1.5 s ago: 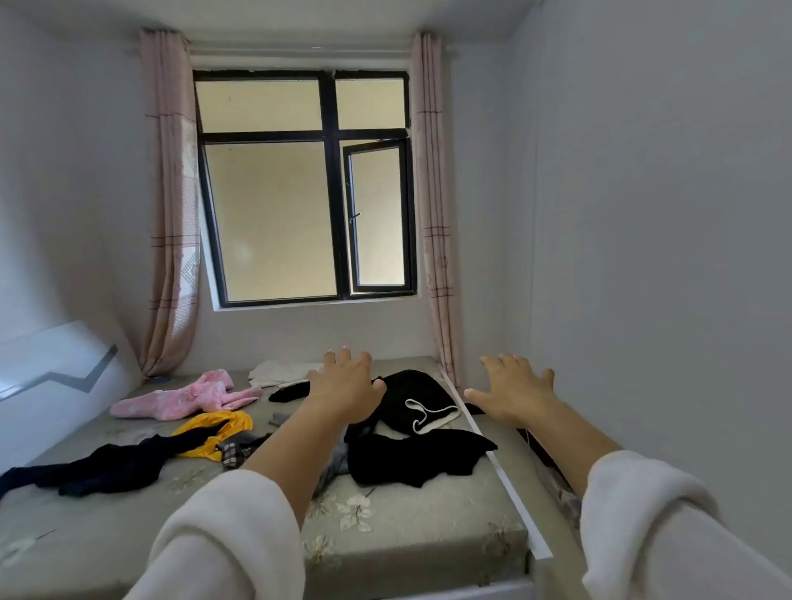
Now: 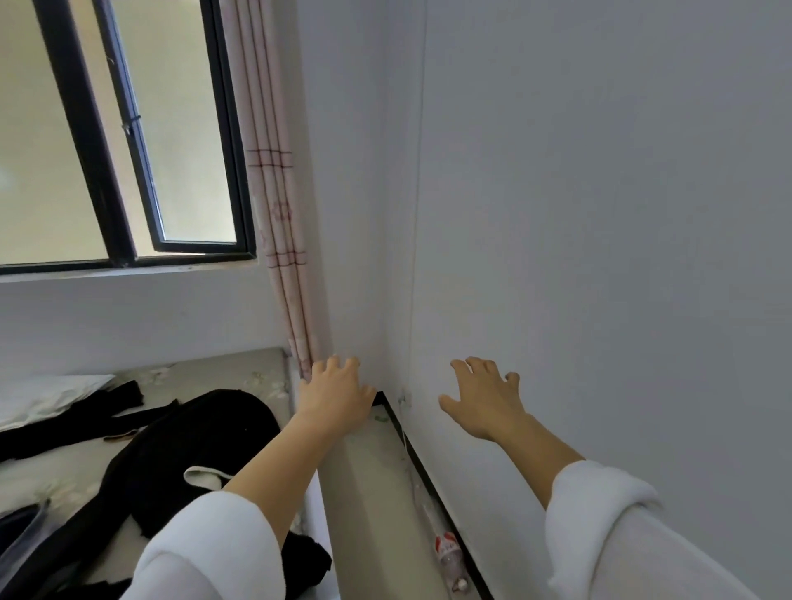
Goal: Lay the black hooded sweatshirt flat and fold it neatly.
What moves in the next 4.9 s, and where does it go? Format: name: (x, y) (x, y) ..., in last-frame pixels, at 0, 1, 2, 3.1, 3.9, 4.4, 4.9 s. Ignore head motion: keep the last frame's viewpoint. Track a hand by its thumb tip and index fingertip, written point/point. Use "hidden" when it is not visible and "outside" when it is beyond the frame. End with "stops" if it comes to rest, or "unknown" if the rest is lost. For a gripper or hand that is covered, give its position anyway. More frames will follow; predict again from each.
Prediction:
black hooded sweatshirt with cream hood: (192, 460) (192, 460) (192, 460) (245, 464) (238, 427) (177, 357) (153, 350)
left hand: (366, 382)/(354, 359) (316, 395)/(298, 391) (197, 404)/(177, 412) (228, 453)/(226, 466) (178, 426)/(184, 429) (105, 357)/(113, 361) (54, 321)/(63, 320)
right hand: (439, 388)/(453, 357) (352, 380)/(348, 367) (232, 375)/(228, 372) (265, 401)/(268, 404) (221, 368)/(229, 374) (178, 282)/(182, 289) (143, 266)/(147, 263)

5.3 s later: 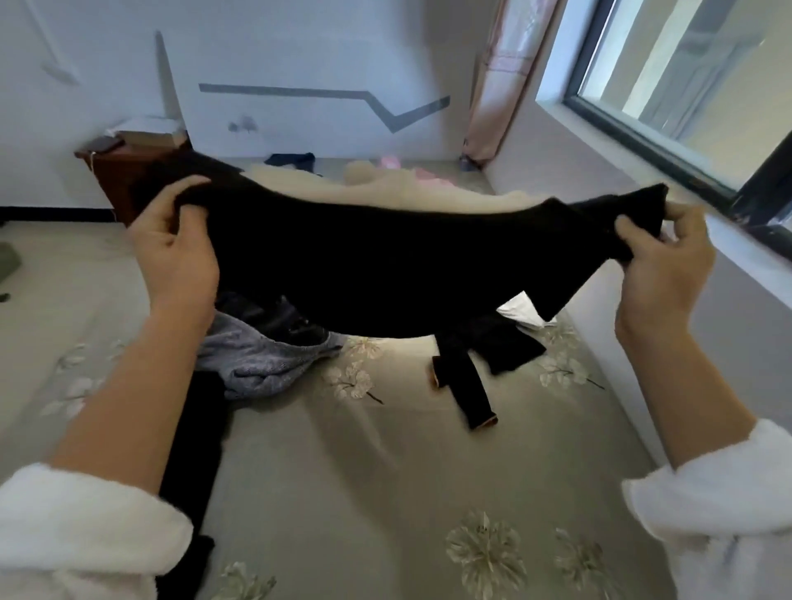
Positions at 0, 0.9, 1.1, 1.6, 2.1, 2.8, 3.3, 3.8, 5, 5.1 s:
black hooded sweatshirt with cream hood: (384, 254) (416, 485) (412, 481) (404, 462) (401, 440) (412, 428) (408, 439) (408, 439) (418, 449) (428, 448)
left hand: (193, 204)/(211, 177) outside (345, 551)/(331, 541) (383, 468)/(387, 457) (321, 366)/(320, 384) (347, 352)/(340, 351) (368, 381)/(359, 363) (459, 467)/(455, 441) (548, 574)/(550, 529) (549, 582)/(552, 528)
right hand: (622, 219)/(647, 213) outside/(571, 597) (475, 540)/(477, 518) (461, 463)/(464, 451) (466, 376)/(470, 377) (459, 356)/(463, 355) (445, 379)/(452, 359) (541, 444)/(554, 439) (581, 480)/(597, 479) (610, 487)/(613, 483)

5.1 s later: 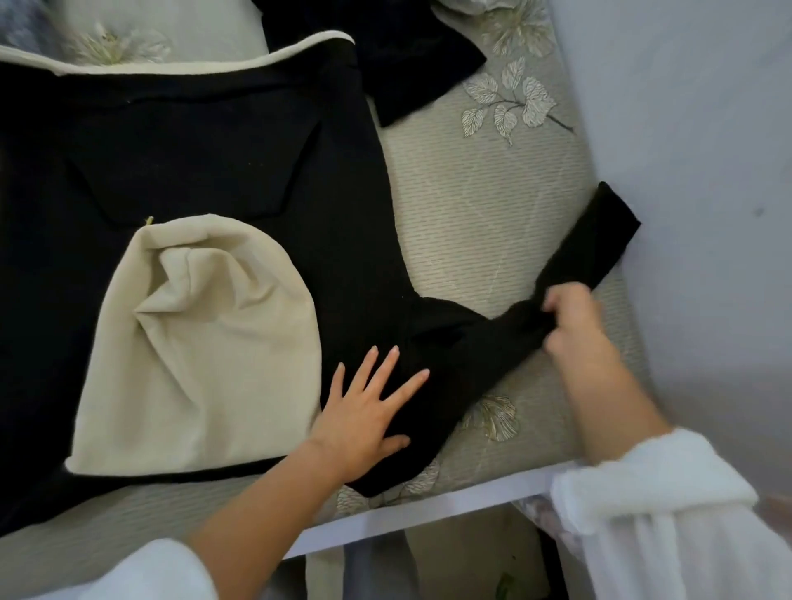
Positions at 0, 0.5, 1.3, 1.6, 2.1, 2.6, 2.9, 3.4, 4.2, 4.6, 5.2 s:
black hooded sweatshirt with cream hood: (217, 266) (160, 278) (195, 272) (191, 263) (198, 269) (198, 269) (198, 269) (132, 322) outside (204, 313) (174, 317)
left hand: (411, 432)/(426, 367) (412, 470)/(403, 368) (223, 255)/(232, 248) (159, 136)/(135, 119) (141, 197)/(70, 145) (118, 334)/(126, 293) outside outside outside (147, 387)/(142, 335) (117, 383)/(79, 345)
right hand: (535, 300)/(542, 291) (549, 123)/(537, 116) (318, 365)/(329, 299) (309, 359)/(318, 302) (268, 356)/(286, 303) (199, 376)/(213, 315) (131, 518)/(136, 422) (116, 519)/(123, 503) (31, 446)/(43, 383) (229, 302)/(209, 294) (131, 169)/(133, 154)

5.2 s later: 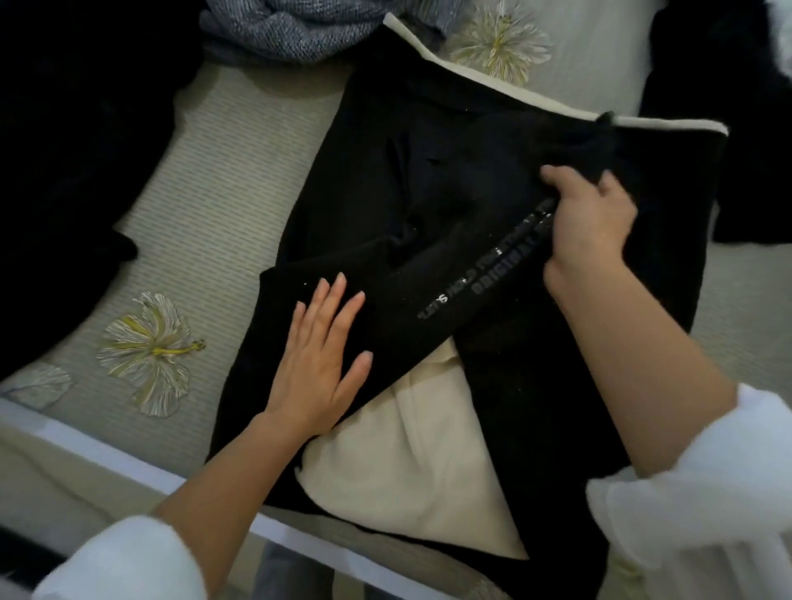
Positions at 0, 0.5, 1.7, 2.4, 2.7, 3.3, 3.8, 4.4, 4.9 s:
black hooded sweatshirt with cream hood: (452, 315) (464, 313) (464, 313) (446, 437) (426, 529) (444, 391) (445, 367) stops
left hand: (370, 345)/(356, 288) (372, 338)/(360, 289) (358, 544)/(385, 453) outside outside (320, 233)/(319, 227) (426, 345)/(414, 288) (426, 331)/(421, 276) (411, 336)/(413, 287)
right hand: (537, 175)/(550, 163) (558, 236)/(624, 192) (465, 580)/(482, 495) outside outside (577, 308)/(593, 303) (508, 368)/(527, 309) (543, 339)/(579, 300) (560, 371)/(583, 326)

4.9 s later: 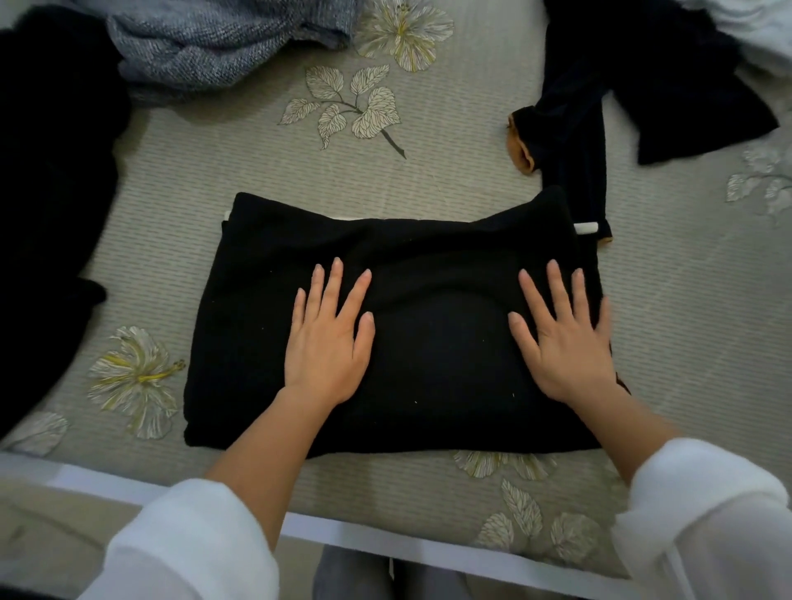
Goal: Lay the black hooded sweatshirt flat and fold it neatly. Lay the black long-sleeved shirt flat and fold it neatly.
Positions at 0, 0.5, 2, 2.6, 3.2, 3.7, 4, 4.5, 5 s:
black hooded sweatshirt with cream hood: (402, 334) (409, 335) outside outside outside stops
black long-sleeved shirt with orange-lined cuffs: (637, 68) (637, 68) (637, 68) (637, 68) (637, 68) (637, 68) (637, 68) (637, 68) (603, 55)
left hand: (368, 312)/(361, 268) (219, 334)/(161, 314) outside (762, 461)/(778, 399) (787, 331)/(777, 263) (778, 328)/(760, 264) (658, 273)/(678, 228) (585, 168)/(590, 109) (496, 177)/(532, 145)
right hand: (514, 314)/(529, 269) (568, 350)/(604, 333) outside outside outside (778, 428)/outside (765, 357)/outside (629, 159)/(671, 109) (605, 177)/(630, 130)

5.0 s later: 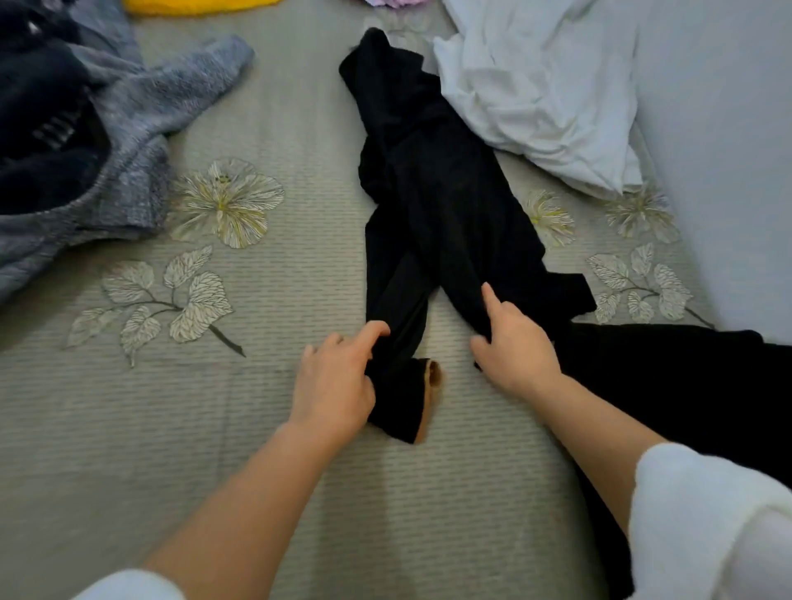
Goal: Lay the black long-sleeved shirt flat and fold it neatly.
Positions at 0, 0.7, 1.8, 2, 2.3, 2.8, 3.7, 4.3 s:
black long-sleeved shirt with orange-lined cuffs: (439, 204) outside hidden hidden outside hidden hidden hidden
left hand: (355, 361)/(387, 318) outside unknown
right hand: (476, 329)/(487, 274) outside unknown

